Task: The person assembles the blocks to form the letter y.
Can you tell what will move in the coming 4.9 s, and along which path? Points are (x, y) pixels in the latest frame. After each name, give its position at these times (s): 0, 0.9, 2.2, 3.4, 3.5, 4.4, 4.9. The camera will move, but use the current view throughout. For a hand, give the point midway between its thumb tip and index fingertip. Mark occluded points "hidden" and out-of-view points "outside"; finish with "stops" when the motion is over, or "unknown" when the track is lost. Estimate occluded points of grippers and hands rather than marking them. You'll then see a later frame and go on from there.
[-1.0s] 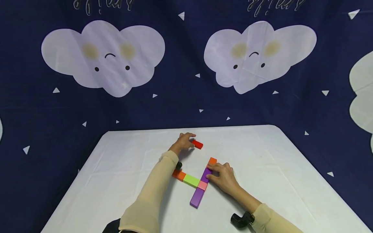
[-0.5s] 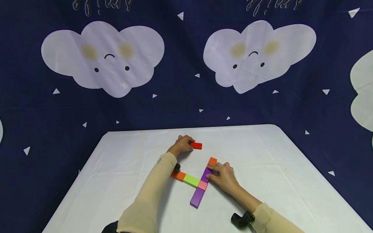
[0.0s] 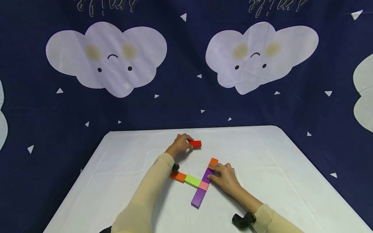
red rectangular block: (195, 144) (189, 145) (185, 187) (185, 213) stops
left hand: (193, 145) (188, 147) (184, 190) (184, 218) (184, 218) (184, 219) (184, 215)

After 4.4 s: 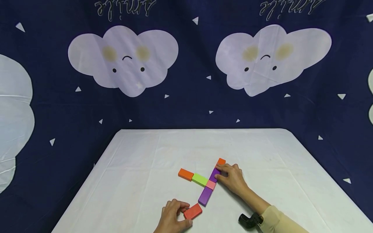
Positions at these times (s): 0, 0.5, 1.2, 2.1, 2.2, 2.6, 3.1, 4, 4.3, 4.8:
left hand: (192, 216) (192, 212) (192, 214) (196, 215) (196, 215) (197, 214) (197, 212) (184, 172) (183, 164) (184, 168)

